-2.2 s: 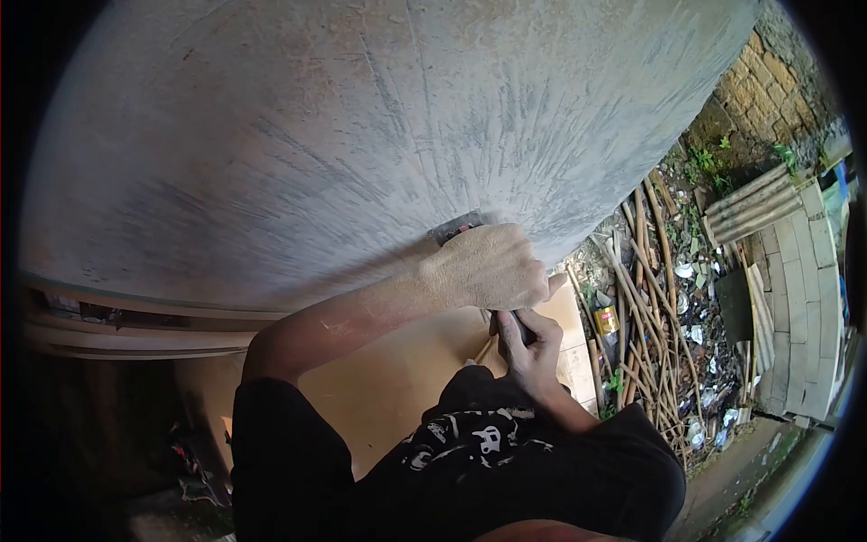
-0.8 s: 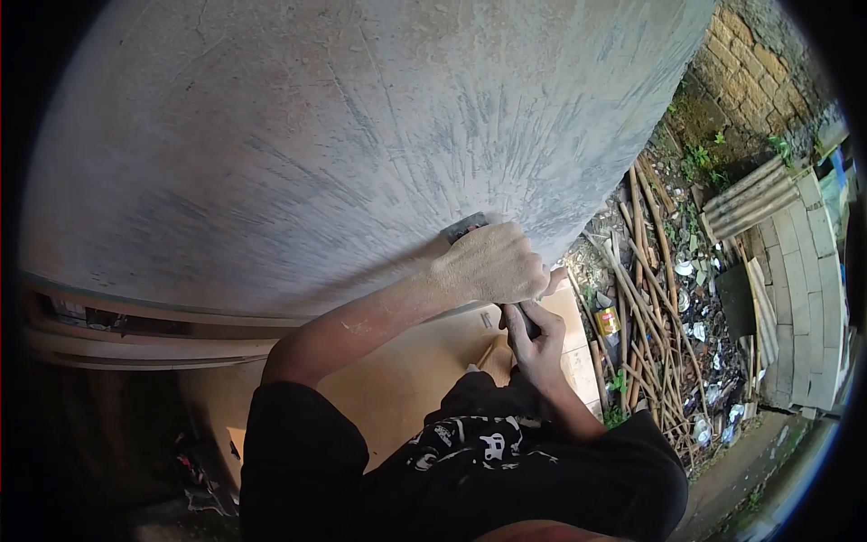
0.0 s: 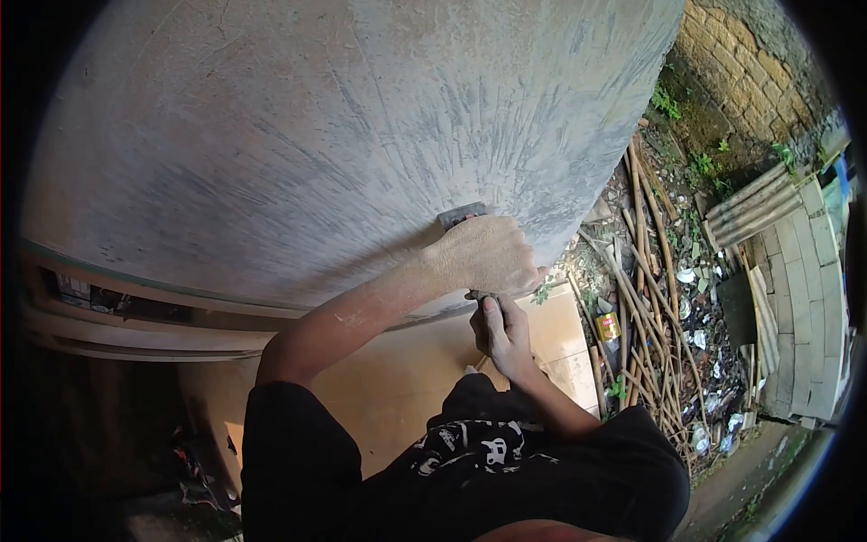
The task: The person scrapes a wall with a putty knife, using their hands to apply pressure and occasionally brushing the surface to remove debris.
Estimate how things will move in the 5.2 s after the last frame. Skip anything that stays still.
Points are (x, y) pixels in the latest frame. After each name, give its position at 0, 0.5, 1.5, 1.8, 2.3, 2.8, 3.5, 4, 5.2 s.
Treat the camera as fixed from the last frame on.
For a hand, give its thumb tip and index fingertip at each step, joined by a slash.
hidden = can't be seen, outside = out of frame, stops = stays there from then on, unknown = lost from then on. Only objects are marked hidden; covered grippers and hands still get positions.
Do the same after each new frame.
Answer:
metal putty knife with black and red handle: (480, 271) (479, 268) (484, 256) (484, 237) (487, 236) (506, 258) (467, 261) (446, 266) (431, 225)
left hand: (520, 274)/(522, 264) (514, 272)/(528, 262) (521, 272)/(535, 260) (518, 254)/(536, 241) (524, 249)/(550, 236) (565, 272)/(521, 256) (534, 261)/(495, 253) (501, 255)/(451, 254) (497, 219)/(434, 222)
right hand: (485, 300)/(479, 316) (481, 297)/(474, 309) (486, 293)/(477, 307) (481, 279)/(469, 292) (489, 272)/(480, 288) (515, 292)/(507, 303) (468, 307)/(487, 294) (456, 295)/(440, 289) (426, 258)/(433, 280)

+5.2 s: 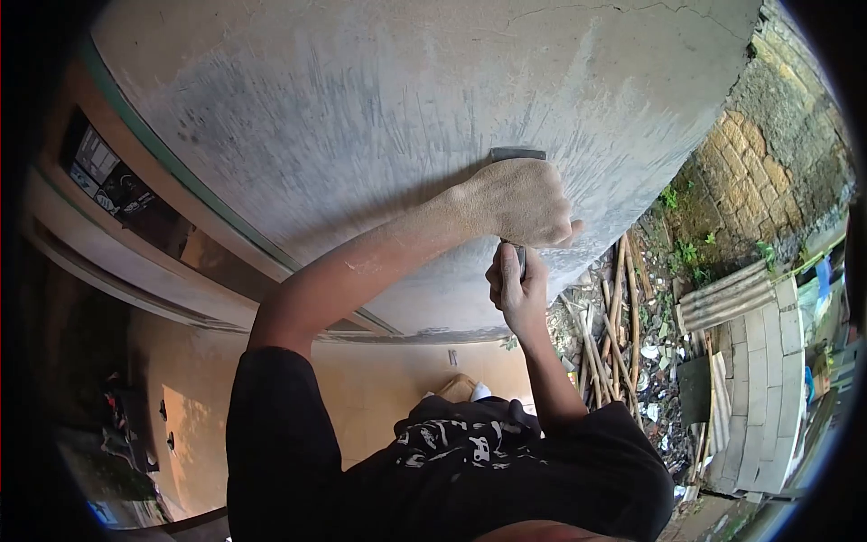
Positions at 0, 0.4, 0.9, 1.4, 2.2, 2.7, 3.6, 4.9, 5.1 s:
metal putty knife with black and red handle: (515, 221) (469, 340) (431, 325) (375, 257) (338, 200) (337, 186) (345, 214) (469, 266) (544, 253)
left hand: (565, 229)/(521, 219) (489, 328)/(470, 326) (363, 358)/(363, 366) (366, 344)/(374, 332) (343, 263)/(374, 290) (338, 233)/(362, 273) (353, 256)/(384, 292) (444, 294)/(480, 343) (496, 360)/(491, 362)
right hand: (504, 244)/(498, 267) (479, 355)/(489, 361) (433, 354)/(448, 349) (364, 286)/(368, 269) (318, 138)/(332, 164) (308, 110)/(329, 148) (312, 127)/(328, 181) (462, 323)/(457, 314) (525, 299)/(521, 291)

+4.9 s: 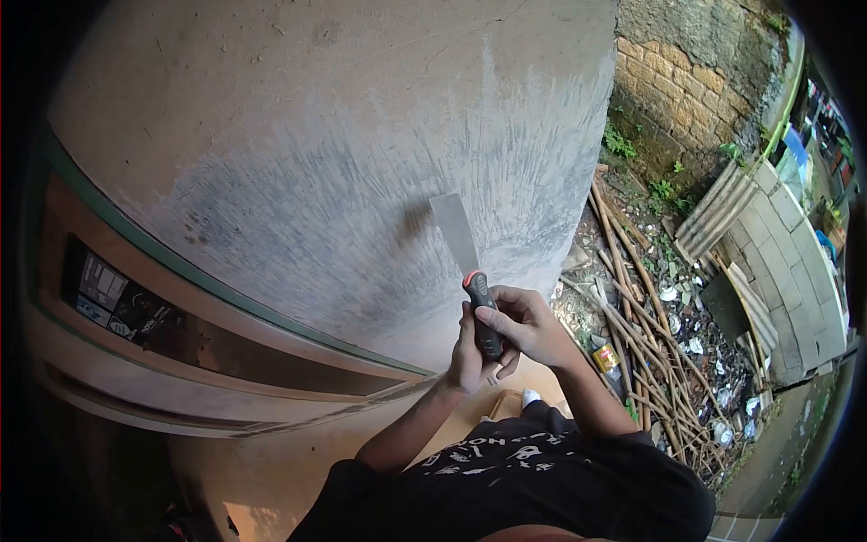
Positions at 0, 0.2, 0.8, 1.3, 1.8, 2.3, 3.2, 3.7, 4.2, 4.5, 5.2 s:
metal putty knife with black and red handle: (469, 267) (522, 230) (491, 225) (484, 218) (485, 224) (480, 245) (455, 239) (446, 205) (459, 220) (464, 226) (458, 231)
left hand: (458, 298)/(504, 327) (522, 334)/(520, 341) (571, 229)/(549, 220) (541, 218)/(521, 198) (541, 214)/(538, 208) (451, 279)/(469, 294) (474, 295)/(461, 261) (464, 274)/(449, 237) (468, 271)/(463, 235) (465, 295)/(479, 265) (466, 281)/(486, 246)
right hand: (481, 312)/(474, 310) (523, 271)/(518, 268) (511, 247)/(503, 271) (510, 256)/(501, 234) (507, 255)/(489, 244) (493, 265)/(475, 279) (469, 252)/(459, 288) (458, 217)/(443, 255) (470, 225)/(440, 254) (473, 241)/(445, 262) (456, 245)/(460, 282)

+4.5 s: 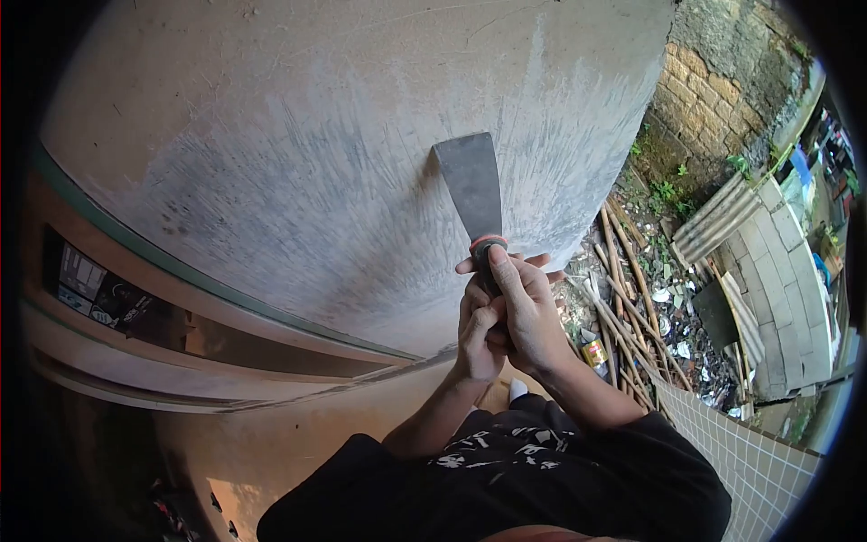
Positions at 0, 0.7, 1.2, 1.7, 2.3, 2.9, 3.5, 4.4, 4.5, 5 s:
metal putty knife with black and red handle: (484, 228) (480, 235) (492, 235) (486, 229) (479, 239) (507, 247) (511, 234) (523, 242) (525, 243) (514, 235)
left hand: (478, 302)/(493, 268) (484, 293)/(508, 253) (510, 320)/(508, 282) (481, 294)/(486, 254) (491, 307)/(492, 266) (497, 305)/(511, 271) (516, 289)/(528, 256) (533, 309)/(532, 259) (541, 305)/(536, 261) (515, 291)/(529, 253)
right hand: (497, 250)/(460, 268) (479, 254)/(477, 293) (493, 254)/(475, 287) (482, 243)/(473, 287) (479, 252)/(470, 285) (502, 260)/(493, 291) (515, 245)/(510, 286) (521, 255)/(520, 293) (526, 251)/(523, 288) (513, 250)/(508, 285)

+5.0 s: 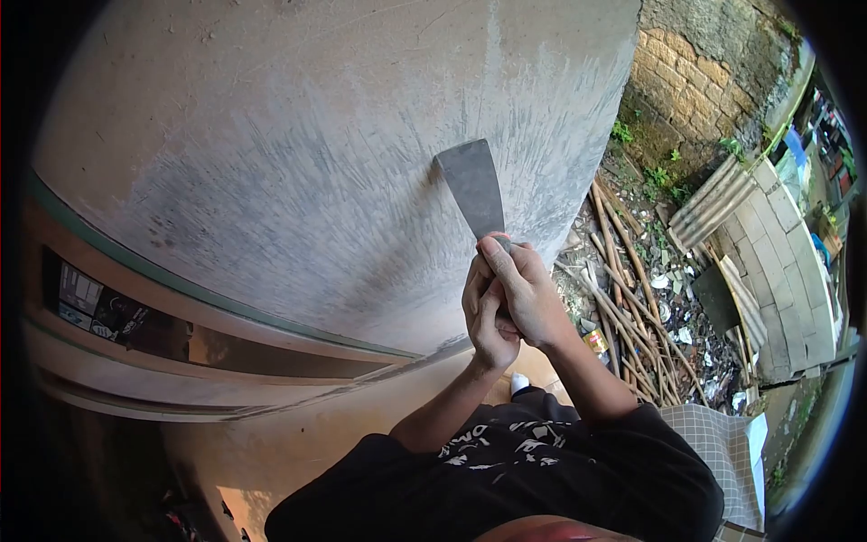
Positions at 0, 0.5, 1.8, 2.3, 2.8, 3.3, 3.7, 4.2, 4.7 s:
metal putty knife with black and red handle: (488, 228) (483, 217) (480, 226) (477, 226) (474, 217) (491, 227) (488, 221) (492, 201) (554, 238)
left hand: (491, 284)/(505, 245) (494, 278)/(501, 236) (520, 287)/(497, 241) (485, 287)/(498, 251) (481, 269)/(492, 234) (496, 281)/(508, 247) (500, 279)/(502, 240) (497, 254)/(507, 213) (538, 294)/(541, 280)
right hand: (486, 243)/(484, 278) (483, 231)/(479, 272) (486, 234)/(492, 271) (474, 234)/(474, 271) (470, 227)/(469, 265) (492, 238)/(501, 276) (486, 230)/(485, 281) (487, 208)/(493, 253) (553, 253)/(547, 270)

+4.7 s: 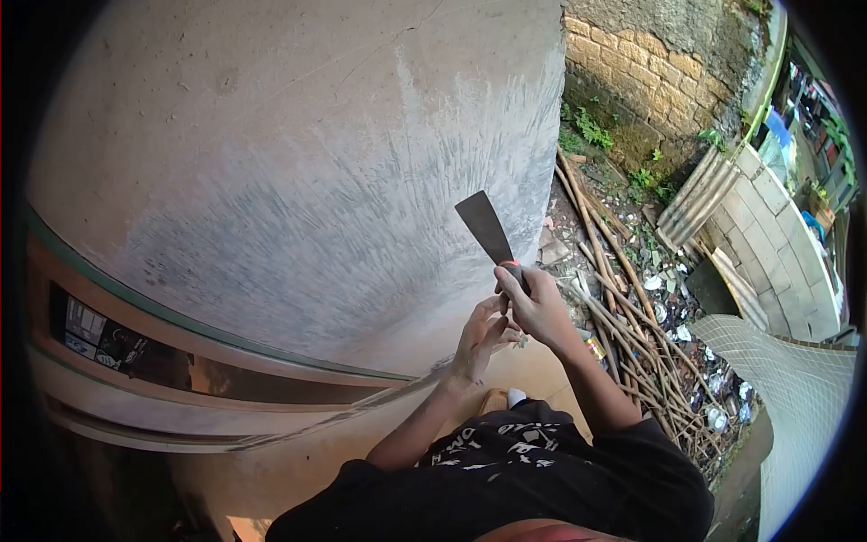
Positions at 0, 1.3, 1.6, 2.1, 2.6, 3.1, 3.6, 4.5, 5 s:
metal putty knife with black and red handle: (503, 256) (500, 192) (482, 197) (459, 211) (458, 221) (443, 220) (451, 203) (513, 232) (464, 248)
left hand: (494, 311)/(501, 297) (509, 232)/(520, 233) (524, 207)/(539, 195) (464, 277)/(475, 235) (480, 282)/(468, 227) (458, 282)/(452, 243) (461, 265)/(475, 250) (512, 290)/(525, 270) (482, 290)/(469, 300)
right hand: (500, 270)/(501, 286) (520, 231)/(515, 209) (504, 220)/(496, 230) (473, 208)/(443, 244) (461, 219)/(461, 262) (445, 220)/(444, 260) (448, 207)/(451, 245) (530, 235)/(498, 258) (481, 268)/(497, 254)

